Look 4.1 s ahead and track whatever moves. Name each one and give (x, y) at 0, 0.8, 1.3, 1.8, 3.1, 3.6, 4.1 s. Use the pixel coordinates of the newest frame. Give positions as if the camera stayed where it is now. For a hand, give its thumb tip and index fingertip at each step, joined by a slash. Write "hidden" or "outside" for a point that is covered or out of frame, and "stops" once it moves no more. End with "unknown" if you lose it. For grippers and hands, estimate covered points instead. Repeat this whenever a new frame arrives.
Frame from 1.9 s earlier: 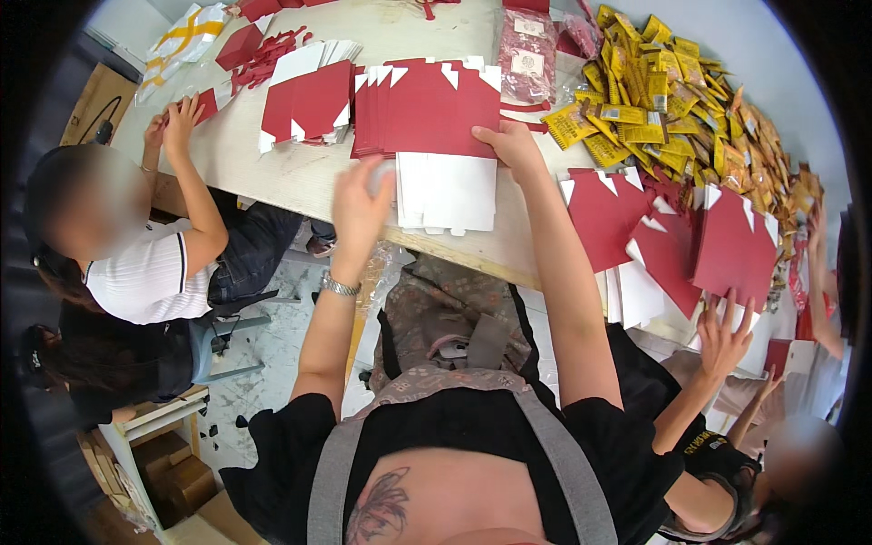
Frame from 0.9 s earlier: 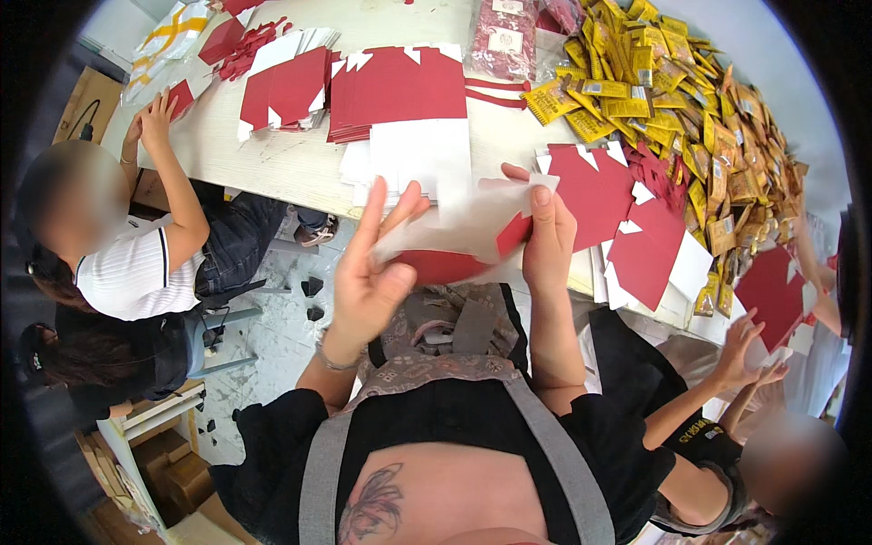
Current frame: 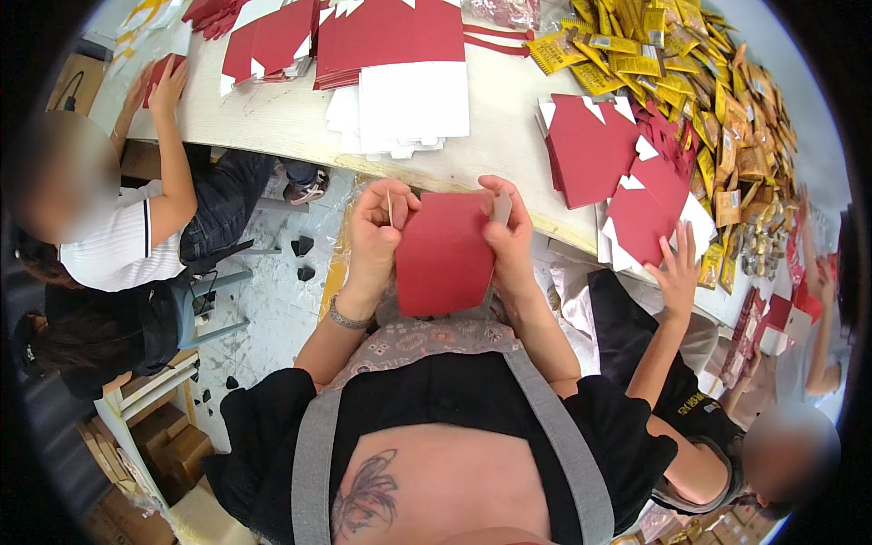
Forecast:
red floral gift box: (446, 252) (453, 303) (447, 254) (337, 175) (523, 243) (492, 235) (497, 228)
left hand: (407, 217)/(404, 190) (444, 311)/(460, 269) (422, 313)/(412, 245) (223, 193)/(257, 132) (500, 311)/(514, 165) (472, 295)/(444, 150) (488, 297)/(458, 147)
right hand: (474, 217)/(477, 180) (473, 285)/(465, 220) (438, 303)/(511, 186) (459, 258)/(448, 221) (477, 270)/(483, 198) (482, 215)/(465, 161) (505, 204)/(469, 153)

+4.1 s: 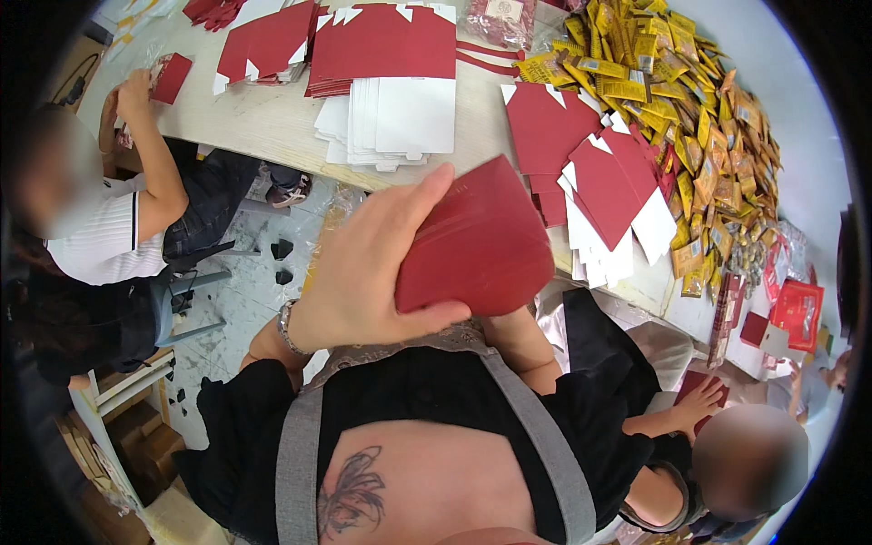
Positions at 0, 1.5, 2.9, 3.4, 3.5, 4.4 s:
red floral gift box: (474, 245) (384, 353) (408, 354) (389, 324) (379, 325) (357, 267)
red ribbon handle: (486, 64) (466, 85) (422, 268) (435, 285) (401, 326) (409, 263)
left hand: (463, 312)/(441, 167) (418, 296)/(440, 301) (421, 273)/(435, 220) (373, 210)/(388, 202) (350, 218)/(363, 214) (285, 283)/(328, 240)
right hand: (483, 222)/(450, 171) (487, 72)/(501, 65) (431, 269)/(422, 271) (438, 290)/(431, 286) (415, 322)/(408, 316) (409, 261)/(407, 261)

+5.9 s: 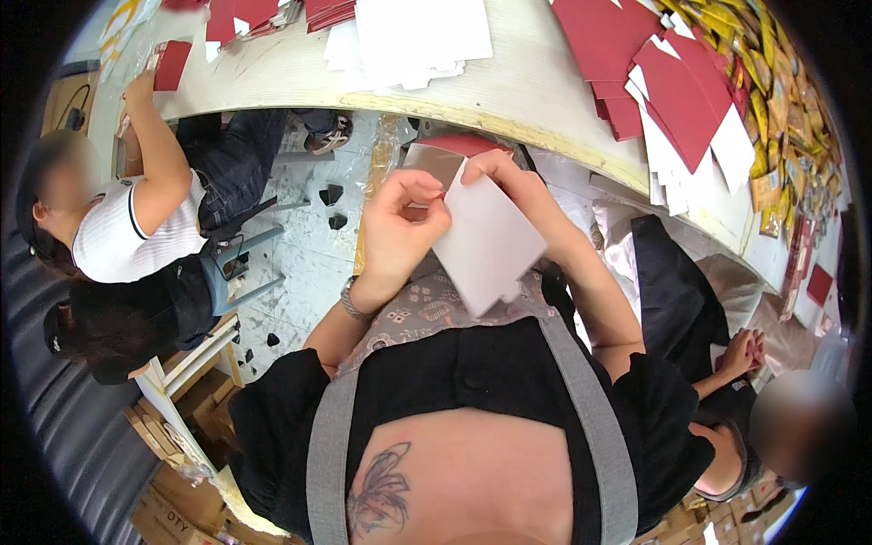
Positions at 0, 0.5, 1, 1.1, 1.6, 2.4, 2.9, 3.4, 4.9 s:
red floral gift box: (470, 218) (479, 218) (415, 158) (286, 14) hidden hidden hidden hidden hidden
red floral gift box: (422, 14) (422, 14) (422, 14) (422, 14) outside (406, 159) (435, 197) (465, 215) (459, 198)
red ribbon handle: (443, 199) (446, 200) (448, 167) (304, 24) hidden hidden hidden hidden hidden
left hand: (441, 203)/(436, 184) (435, 209)/(425, 178) (394, 179)/(373, 183) (275, 54)/(259, 70) outside (390, 197)/(390, 139) (402, 204)/(354, 162) (418, 180)/(418, 145) (448, 218)/(453, 183)
right hand: (473, 207)/(469, 179) (473, 211)/(471, 169) (493, 172)/(489, 102) (515, 145)/(511, 81) outside (443, 195)/(485, 115) (465, 231)/(503, 163) (499, 168)/(508, 144) (449, 221)/(493, 126)

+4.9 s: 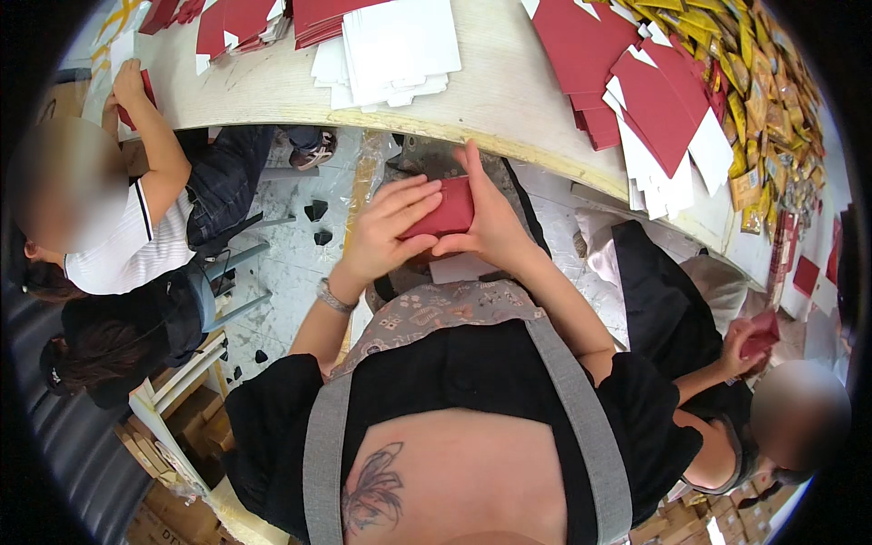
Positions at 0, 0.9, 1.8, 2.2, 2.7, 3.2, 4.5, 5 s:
red floral gift box: (443, 211) (465, 255) (485, 252) (491, 239) (423, 77) (410, 217) (461, 294) (449, 277)
red ribbon handle: outside outside outside outside outside outside (456, 209) (472, 213)
left hand: (433, 231)/(437, 196) (451, 355)/(456, 274) (487, 315)/(450, 149) (490, 294)/(451, 144) (327, 163)/(288, 113) (393, 186)/(398, 169) (450, 204)/(477, 172) (424, 324)/(465, 264)
right hand: (434, 234)/(475, 140) (430, 274)/(413, 186) (441, 262)/(433, 170) (443, 254)/(432, 163) (439, 182)/(395, 123) outside (467, 219)/(462, 204) (479, 215)/(476, 199)

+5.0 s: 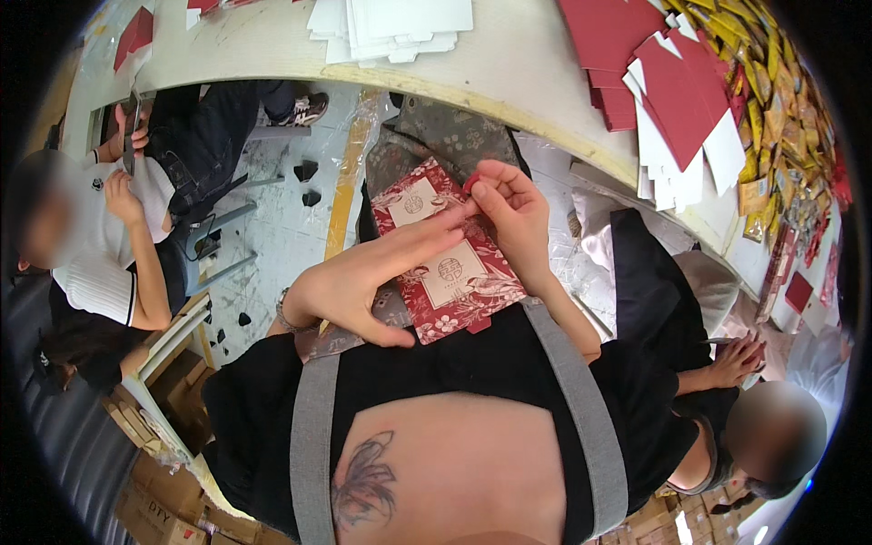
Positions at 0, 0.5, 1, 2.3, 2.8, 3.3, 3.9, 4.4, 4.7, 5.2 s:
red floral gift box: (443, 252) (400, 225) (399, 238) (424, 258) (429, 269) (447, 241) (446, 252) (463, 270) (440, 252) (421, 225)
red ribbon handle: (471, 184) (451, 175) (444, 207) (476, 196) (502, 214) (487, 198) (447, 203) (436, 206) (429, 209) (418, 212)
left hand: (412, 300)/(461, 239) (394, 283)/(446, 236) (388, 261)/(396, 258) (405, 265)/(387, 243) (408, 282)/(389, 277) (422, 208)/(404, 188) (443, 238)/(441, 214) (424, 233)/(425, 222) (412, 219)/(416, 212) (412, 205)/(407, 198)
right hand: (479, 187)/(477, 170) (463, 173)/(458, 163) (461, 198)/(459, 181) (469, 194)/(465, 182) (463, 221)/(460, 214) (449, 209)/(447, 211) (458, 218)/(437, 193) (458, 226)/(442, 214) (452, 200)/(438, 200) (441, 188)/(425, 167)

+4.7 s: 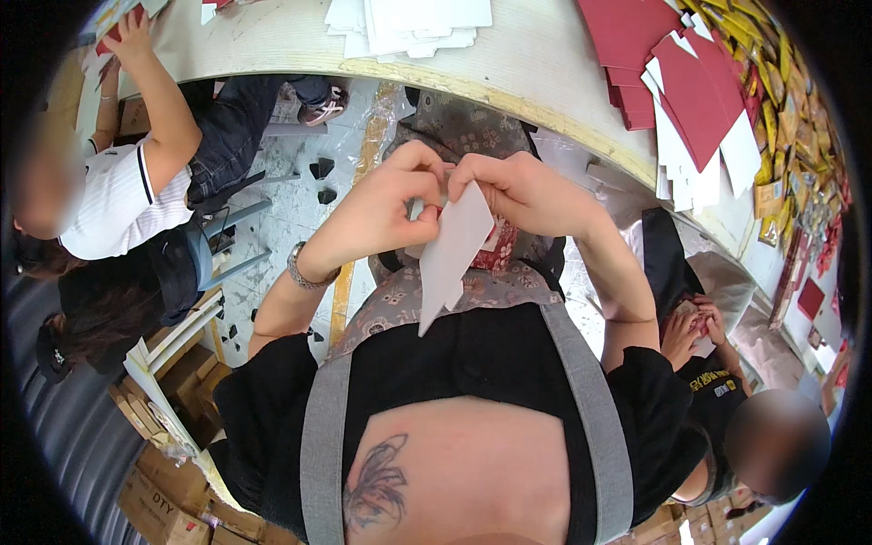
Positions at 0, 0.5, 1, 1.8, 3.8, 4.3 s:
red floral gift box: (461, 245) (442, 218) (446, 185) hidden hidden hidden
stack of flat red box blanks: (409, 20) (409, 20) (409, 20) outside outside outside
left hand: (432, 213)/(436, 205) (432, 198)/(427, 191) (390, 195)/(407, 179) outside outside outside
right hand: (472, 194)/(458, 193) (462, 182)/(446, 160) (504, 198)/(485, 98) outside outside outside

